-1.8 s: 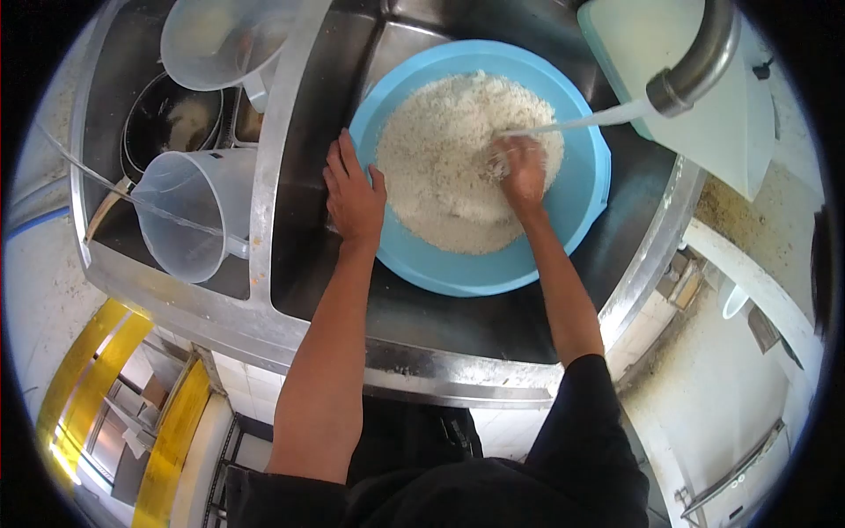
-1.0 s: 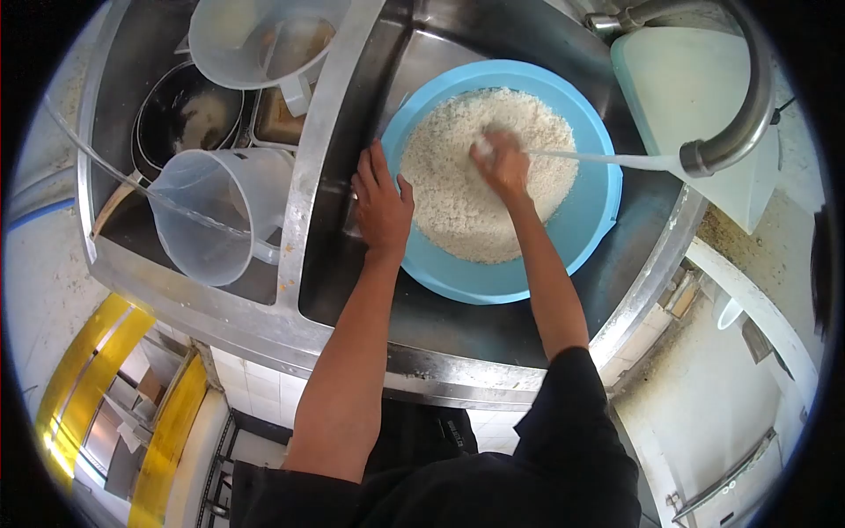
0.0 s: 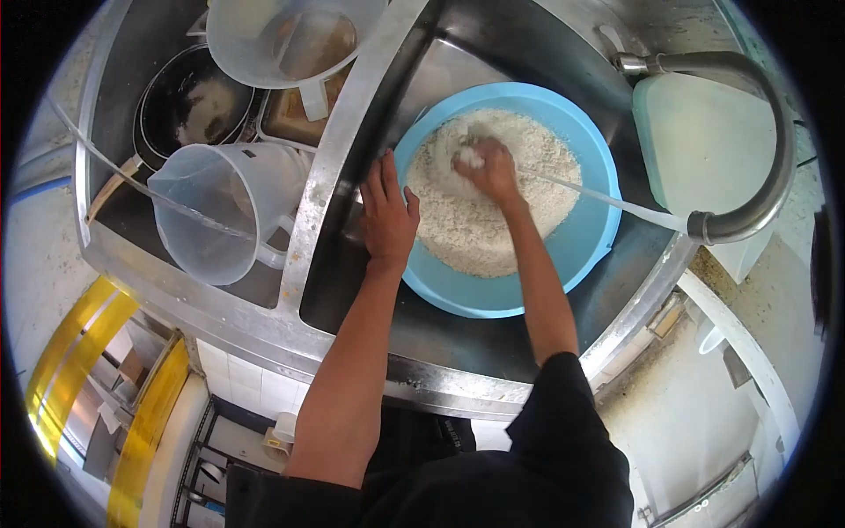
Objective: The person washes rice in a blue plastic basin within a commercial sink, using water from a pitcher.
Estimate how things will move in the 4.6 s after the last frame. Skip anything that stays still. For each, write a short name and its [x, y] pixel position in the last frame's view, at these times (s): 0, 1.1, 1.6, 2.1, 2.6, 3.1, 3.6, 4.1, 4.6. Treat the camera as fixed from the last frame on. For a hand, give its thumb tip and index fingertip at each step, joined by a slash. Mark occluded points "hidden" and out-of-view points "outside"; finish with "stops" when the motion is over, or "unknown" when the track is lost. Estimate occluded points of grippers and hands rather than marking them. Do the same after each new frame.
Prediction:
left hand: [406, 191]/[387, 152] [407, 193]/[387, 155] [406, 191]/[389, 152] [405, 192]/[386, 154] [406, 191]/[388, 154] [417, 185]/[390, 155] [420, 187]/[389, 155] [418, 189]/[388, 155] [467, 197]/[448, 155]
right hand: [463, 157]/[473, 141] [486, 186]/[489, 179] [495, 155]/[512, 132] [484, 200]/[482, 172] [509, 195]/[506, 169] [459, 218]/[450, 194] [505, 177]/[513, 157] [462, 217]/[459, 188] [516, 195]/[531, 181]

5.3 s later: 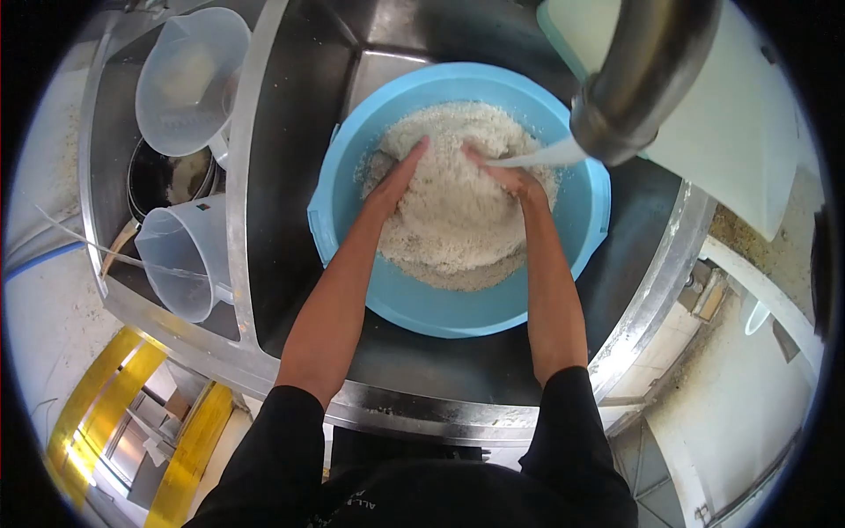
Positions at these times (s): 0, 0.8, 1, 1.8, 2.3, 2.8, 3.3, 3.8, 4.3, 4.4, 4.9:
white rice: [457, 195] [458, 197] [457, 198] [457, 201] [456, 202] [457, 207] [451, 212] [460, 206] [455, 200] [453, 198] [456, 212]
left hand: [420, 139]/[416, 148] [452, 167]/[447, 157] [422, 175]/[401, 160] [410, 130]/[401, 131] [426, 161]/[403, 140] [442, 194]/[433, 172] [435, 172]/[432, 162] [441, 152]/[439, 145] [424, 156]/[396, 157] [430, 159]/[433, 166] [416, 193]/[390, 195]
right hand: [466, 153]/[474, 144] [477, 199]/[476, 172] [487, 168]/[498, 148] [489, 118]/[494, 109] [494, 155]/[507, 136] [490, 191]/[488, 178] [483, 183]/[480, 170] [484, 150]/[489, 145] [465, 150]/[490, 135] [455, 159]/[476, 154] [498, 193]/[519, 189]

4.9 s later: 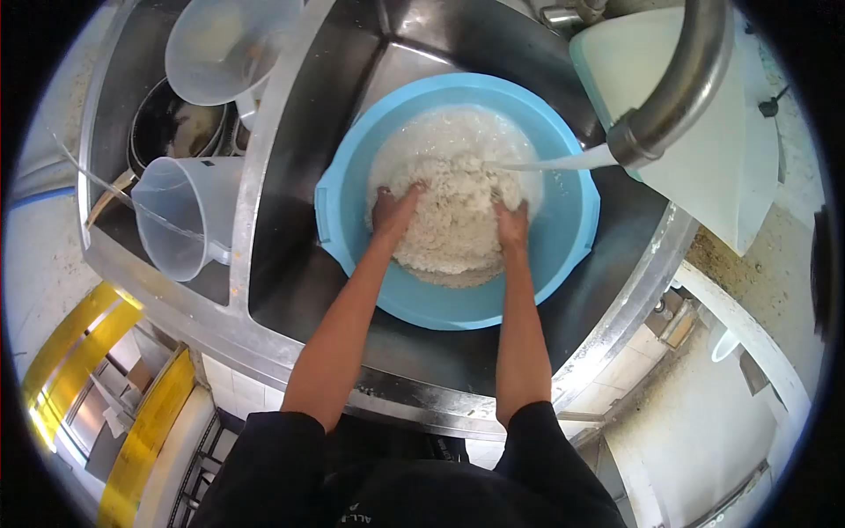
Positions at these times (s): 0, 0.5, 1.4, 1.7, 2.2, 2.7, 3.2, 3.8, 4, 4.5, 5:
white rice: [453, 209] [453, 195] [452, 188] [452, 195] [452, 179] [453, 173] stops
left hand: [420, 185]/[391, 184] [416, 195]/[393, 189] [407, 204]/[406, 218] [413, 180]/[439, 204] [410, 209]/[419, 229] [386, 173]/[392, 176] [409, 194]/[438, 214] [423, 206]/[395, 214] [418, 197]/[433, 215] [400, 193]/[382, 197] [370, 162]/[397, 171]
right hand: [496, 196]/[514, 196] [493, 214]/[518, 204] [465, 239]/[499, 227] [487, 208]/[470, 209] [458, 237]/[479, 222] [508, 204]/[519, 194] [471, 220]/[468, 221] [457, 231]/[484, 226] [466, 212]/[452, 209] [473, 235]/[512, 212] [537, 204]/[526, 200]

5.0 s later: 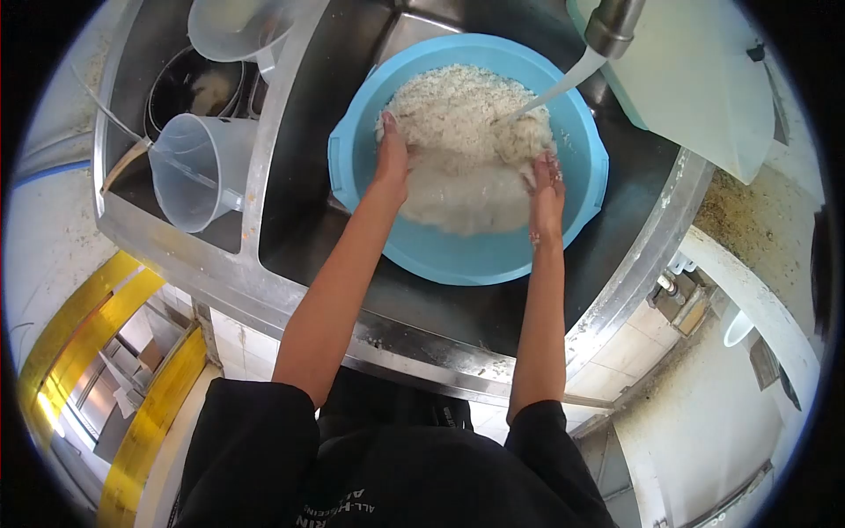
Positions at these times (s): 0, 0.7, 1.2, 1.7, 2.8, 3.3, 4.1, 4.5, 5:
white rice: [467, 127] [463, 132] [465, 125] [464, 121] [462, 128] [462, 148] [462, 149] [464, 168] [465, 144]
left hand: [383, 117]/[410, 130] [385, 126]/[435, 129] [416, 167]/[442, 185] [384, 147]/[388, 152] [388, 110]/[398, 112] [452, 162]/[450, 148] [461, 112]/[459, 110] [417, 224]/[421, 188] [446, 160]/[437, 139]
right hand: [547, 159]/[536, 159] [524, 155]/[501, 147] [477, 184]/[493, 190] [521, 176]/[549, 173] [527, 109]/[533, 115] [491, 176]/[499, 156] [479, 121]/[481, 113] [495, 212]/[506, 172] [487, 163]/[501, 145]

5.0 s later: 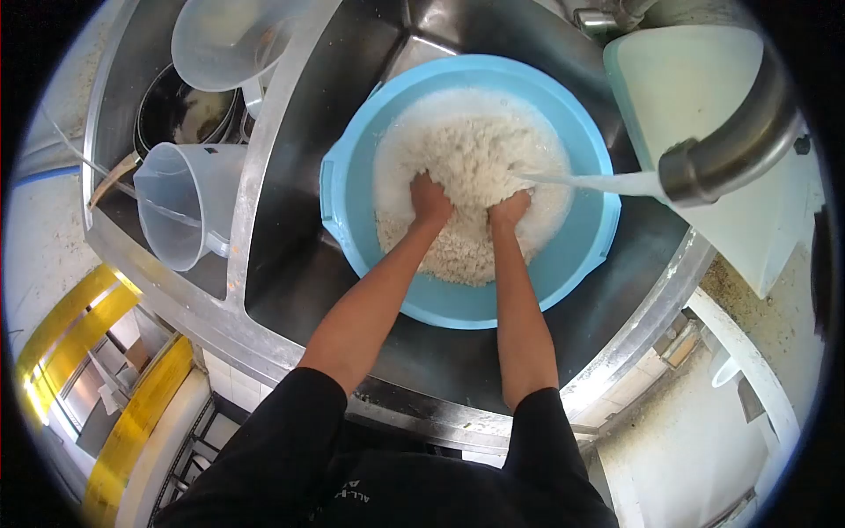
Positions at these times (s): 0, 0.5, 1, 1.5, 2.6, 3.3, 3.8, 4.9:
white rice: [467, 182] [468, 184] [464, 194] [469, 179] [466, 177] [467, 161] stops
left hand: [446, 199]/[438, 175] [433, 217]/[406, 188] [429, 160]/[440, 172] [443, 205]/[415, 213] [443, 177]/[455, 184] [432, 181]/[427, 201] [418, 205]/[397, 167] [425, 113]/[429, 122]
right hand: [488, 204]/[505, 185] [480, 241]/[512, 213] [491, 188]/[489, 187] [483, 242]/[516, 222] [471, 213]/[479, 212] [480, 222]/[480, 222] [495, 214]/[528, 187] [531, 137]/[523, 130]

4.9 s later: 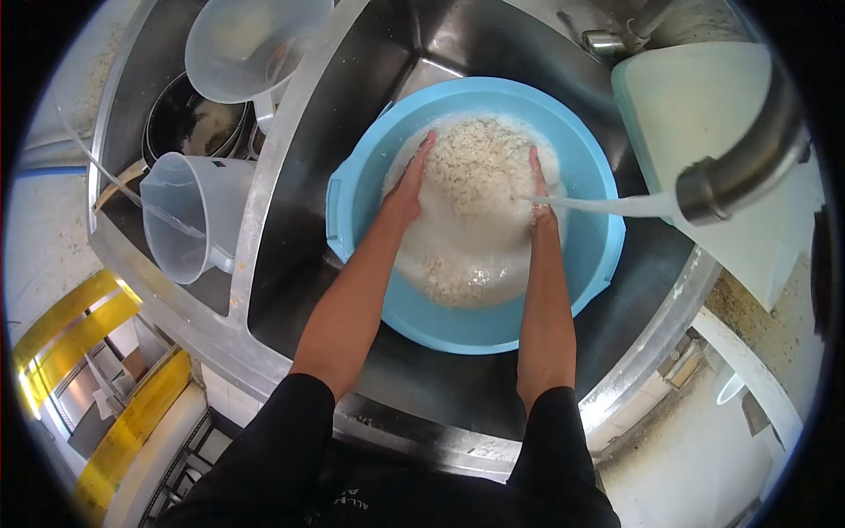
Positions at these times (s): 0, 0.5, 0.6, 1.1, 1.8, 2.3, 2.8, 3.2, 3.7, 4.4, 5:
white rice: [475, 190] [476, 224] [475, 231] [470, 216] [474, 219] [468, 234] [470, 220] [470, 237] [468, 237] [468, 227] [478, 211]
left hand: [434, 136]/[437, 145] [435, 196]/[410, 175] [422, 184]/[402, 177] [489, 193]/[482, 178] [469, 199]/[445, 180] [456, 207]/[464, 176] [445, 202]/[434, 198] [456, 201]/[452, 184] [459, 240]/[446, 212] [455, 237]/[448, 210] [473, 198]/[456, 186]
right hand: [538, 161]/[529, 154] [534, 220]/[553, 199] [546, 197]/[558, 195] [493, 205]/[492, 182] [487, 202]/[503, 182] [486, 222]/[485, 204] [489, 237]/[500, 208] [497, 211]/[504, 191] [491, 262]/[495, 227] [479, 269]/[485, 237] [496, 221]/[505, 204]

